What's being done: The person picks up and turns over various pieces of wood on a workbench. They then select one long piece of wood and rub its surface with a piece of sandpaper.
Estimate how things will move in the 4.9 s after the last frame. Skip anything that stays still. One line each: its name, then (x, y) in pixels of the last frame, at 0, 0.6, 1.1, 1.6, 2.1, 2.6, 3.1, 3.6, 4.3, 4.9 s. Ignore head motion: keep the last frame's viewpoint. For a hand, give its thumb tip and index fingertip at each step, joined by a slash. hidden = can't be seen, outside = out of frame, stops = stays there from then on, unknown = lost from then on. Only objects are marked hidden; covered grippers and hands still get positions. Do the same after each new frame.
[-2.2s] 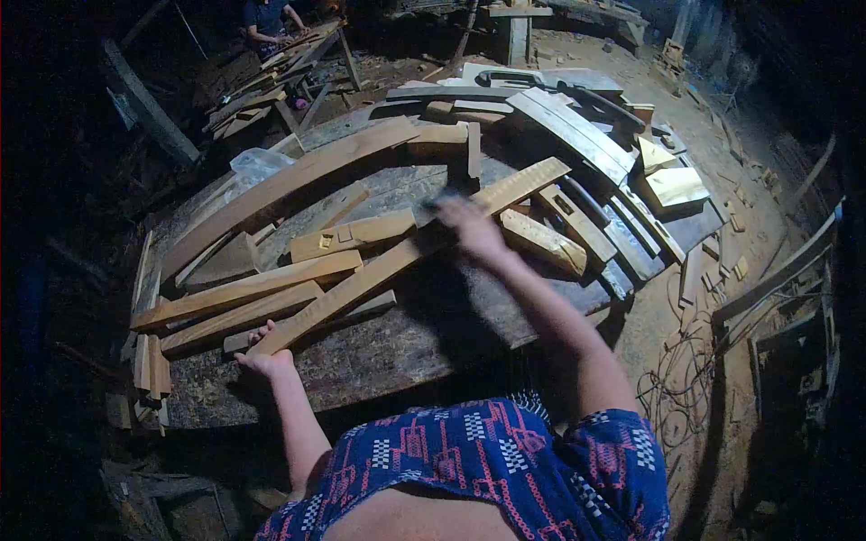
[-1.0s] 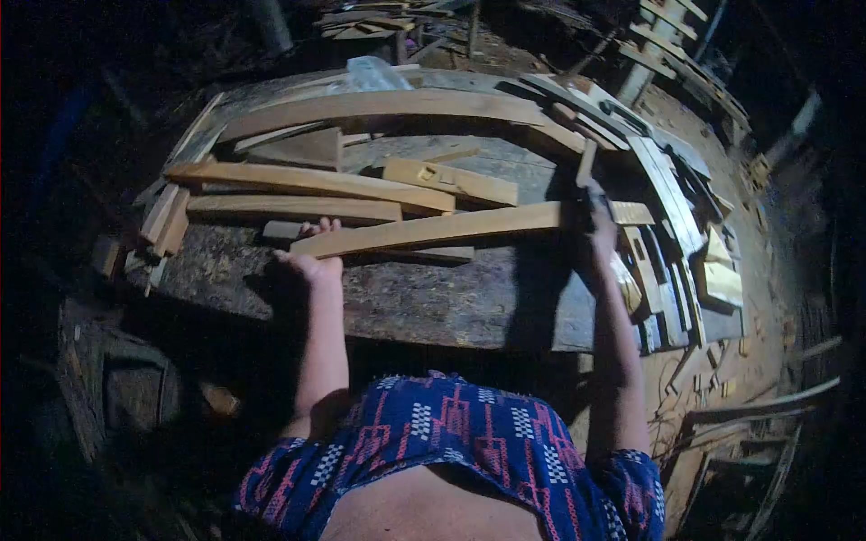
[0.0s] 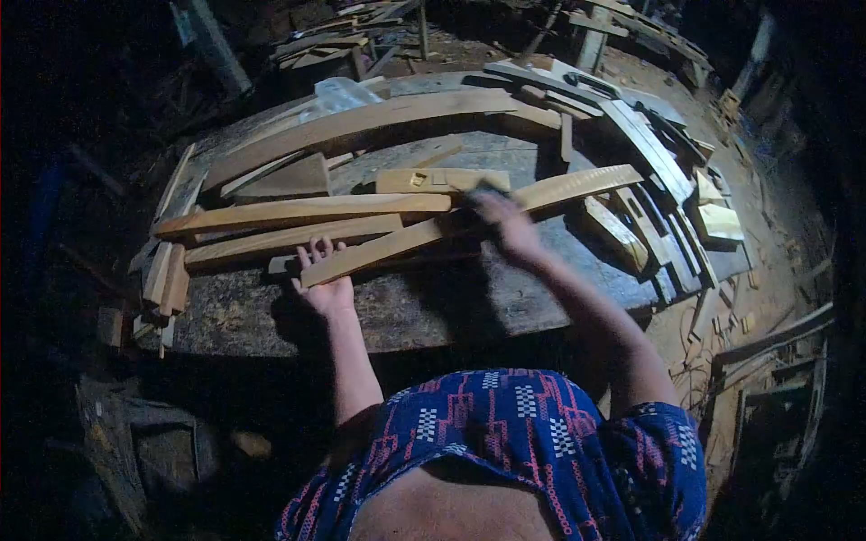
long light wooden slat: (467, 219) (497, 209) (496, 210) (465, 222) (492, 213) (489, 212) (480, 215) (505, 209) (500, 210) (489, 219)
dark piece of sandpaper: (484, 196) (420, 237) (629, 171) (506, 192) (610, 177) (324, 258) (529, 186) (470, 219) (620, 173) (587, 175)
left hand: (290, 279)/(300, 244) (285, 283)/(306, 251) (280, 292)/(306, 262) (283, 293)/(311, 262) (287, 291)/(312, 260) (290, 271)/(303, 243) (286, 278)/(308, 253) (289, 273)/(313, 263) stops
right hand: (493, 223)/(476, 203) (432, 265)/(409, 242) (624, 176)/(631, 161) (504, 225)/(493, 197) (590, 199)/(602, 172) (338, 296)/(313, 273) (527, 212)/(518, 189) (480, 245)/(460, 224) (602, 186)/(611, 161) (580, 200)/(579, 174)

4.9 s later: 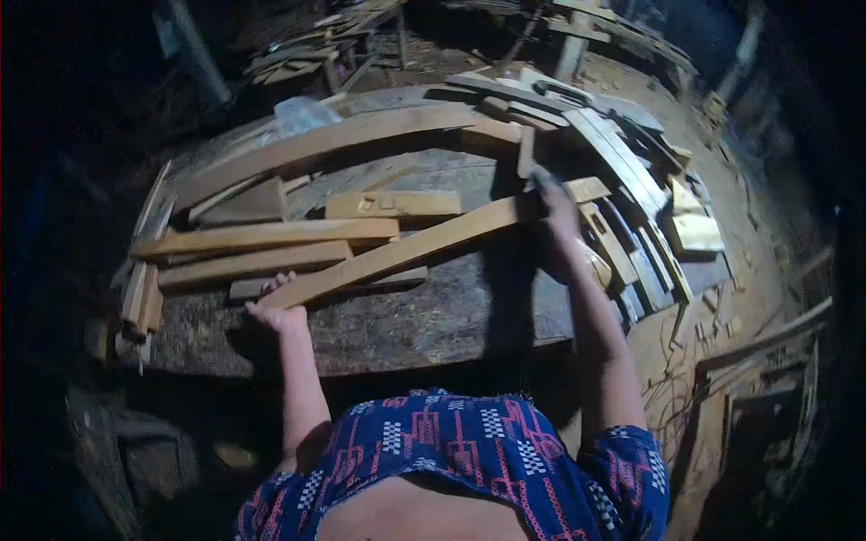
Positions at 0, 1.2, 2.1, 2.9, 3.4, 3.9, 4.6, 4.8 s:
long light wooden slat: (440, 237) (443, 230) (451, 226) (440, 231) (416, 241) (446, 227) (451, 224) (454, 223)
dark piece of sandpaper: (543, 188) (547, 193) (587, 178) (568, 190) (343, 252) (395, 233) (561, 197) (560, 194)
left hand: (245, 306)/(266, 286) (246, 294)/(265, 271) (248, 293)/(270, 283) (247, 295)/(269, 281) (244, 298)/(262, 269) (243, 304)/(260, 267) (251, 286)/(268, 271) (251, 287)/(268, 271)
right hand: (535, 215)/(534, 187) (524, 220)/(535, 190) (580, 188)/(589, 174) (551, 202)/(559, 174) (354, 283)/(335, 259) (405, 264)/(391, 240) (549, 220)/(553, 194) (548, 220)/(553, 193)

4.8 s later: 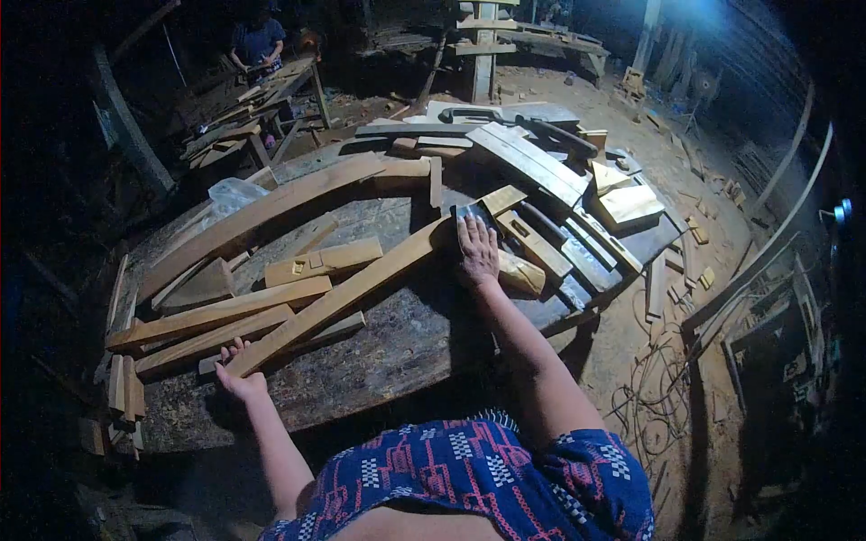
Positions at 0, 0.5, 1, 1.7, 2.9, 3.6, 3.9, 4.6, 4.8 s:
long light wooden slat: (382, 270) (380, 269) (369, 279) (365, 281) (349, 284) (371, 279) (381, 280) (392, 278) (384, 282)
dark piece of sandpaper: (470, 216) (469, 216) (466, 216) (467, 215) (493, 207) (473, 227) (460, 232) (523, 202) (519, 198)
left hand: (214, 364)/(225, 347) (213, 364)/(225, 348) (213, 365)/(223, 350) (213, 366)/(224, 351) (190, 372)/(209, 347) (198, 359)/(209, 340) (207, 350)/(218, 348) (204, 358)/(221, 352) (205, 359)/(221, 353)
right hand: (465, 244)/(463, 217) (462, 245)/(463, 218) (461, 247)/(462, 218) (465, 246)/(462, 219) (482, 220)/(484, 218) (464, 255)/(464, 226) (448, 264)/(447, 236) (514, 203)/(526, 186) (509, 200)/(528, 187)

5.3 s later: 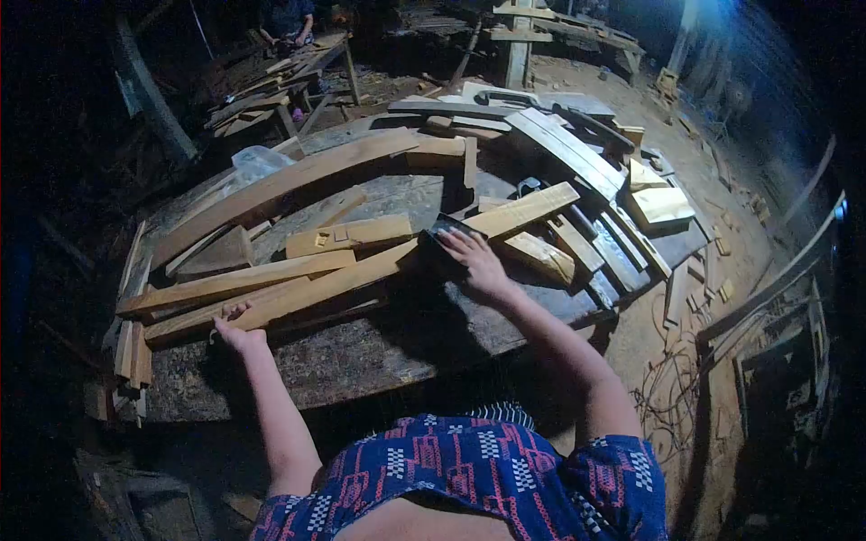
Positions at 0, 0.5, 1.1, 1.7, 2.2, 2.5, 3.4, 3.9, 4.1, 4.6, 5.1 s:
long light wooden slat: (402, 257) (406, 258) (411, 256) (399, 258) (371, 267) (366, 272) (387, 261) (377, 264) (363, 271) (380, 260) (396, 257)
dark piece of sandpaper: (451, 235) (555, 188) (498, 202) (352, 270) (476, 215) (268, 307) (423, 233) (464, 224) (385, 248) (272, 300) (478, 218)
left hand: (213, 316)/(227, 309) (212, 317)/(229, 314) (212, 320)/(230, 314) (211, 327)/(229, 313) (216, 326)/(233, 306) (213, 337)/(224, 304) (219, 330)/(231, 301) (217, 326)/(231, 301) (218, 330)/(231, 305) (217, 328)/(234, 301) (211, 324)/(230, 296)
right hand: (462, 265)/(445, 236) (547, 190)/(561, 176) (498, 227)/(492, 201) (372, 294)/(350, 267) (467, 237)/(466, 207) (279, 336)/(258, 316) (423, 261)/(416, 237) (456, 252)/(446, 225) (394, 275)/(374, 249) (282, 334)/(258, 312) (474, 246)/(472, 214)

